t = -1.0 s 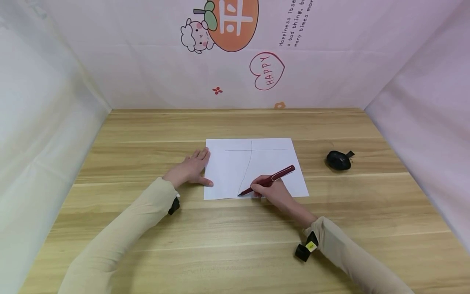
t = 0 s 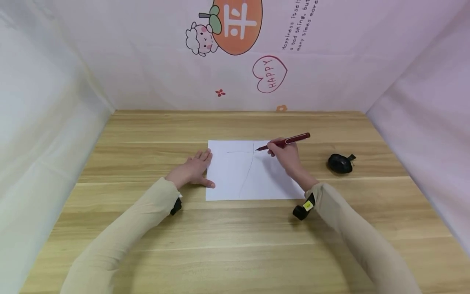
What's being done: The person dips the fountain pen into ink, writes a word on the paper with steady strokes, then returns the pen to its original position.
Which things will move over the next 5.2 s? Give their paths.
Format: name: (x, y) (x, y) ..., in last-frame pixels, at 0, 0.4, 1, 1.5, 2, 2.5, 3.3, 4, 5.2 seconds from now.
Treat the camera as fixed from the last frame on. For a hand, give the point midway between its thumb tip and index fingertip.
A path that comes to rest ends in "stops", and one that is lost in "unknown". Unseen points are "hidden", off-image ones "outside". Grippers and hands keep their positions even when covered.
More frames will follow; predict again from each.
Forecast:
dark red fountain pen: (283, 142) (280, 144) (279, 145) (280, 147) (282, 148) (282, 149) (283, 148) (286, 151) (287, 152)
right hand: (272, 145) (271, 146) (271, 147) (272, 148) (273, 149) (273, 150) (275, 151) (276, 153) (278, 156)

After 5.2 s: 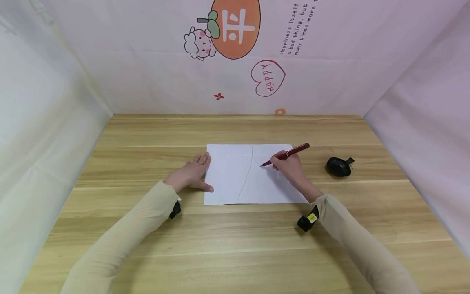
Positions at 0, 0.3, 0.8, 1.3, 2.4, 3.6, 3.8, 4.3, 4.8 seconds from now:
dark red fountain pen: (285, 155) (286, 156) (286, 157) (288, 158) (292, 161) (296, 163) (296, 163) (299, 165) (300, 166)
right hand: (276, 159) (277, 159) (277, 160) (279, 161) (282, 164) (287, 166) (287, 167) (289, 169) (291, 170)

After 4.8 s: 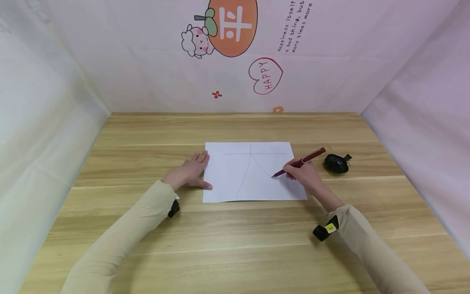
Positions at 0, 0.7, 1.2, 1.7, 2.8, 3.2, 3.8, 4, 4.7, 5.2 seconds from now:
dark red fountain pen: (298, 163) (301, 164) (302, 165) (304, 166) (309, 168) (311, 169) (314, 171) (316, 171) (320, 174) (323, 175)
right hand: (290, 167) (291, 169) (294, 170) (296, 172) (300, 175) (302, 177) (305, 178) (306, 179) (311, 181) (314, 182)

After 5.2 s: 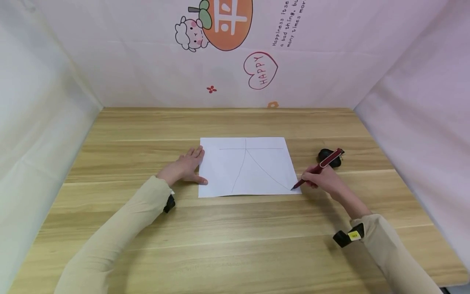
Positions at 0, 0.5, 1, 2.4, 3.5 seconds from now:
dark red fountain pen: (317, 170) (318, 170) (333, 165) (355, 166) hidden
right hand: (308, 177) (309, 178) (317, 164) (355, 157) unknown

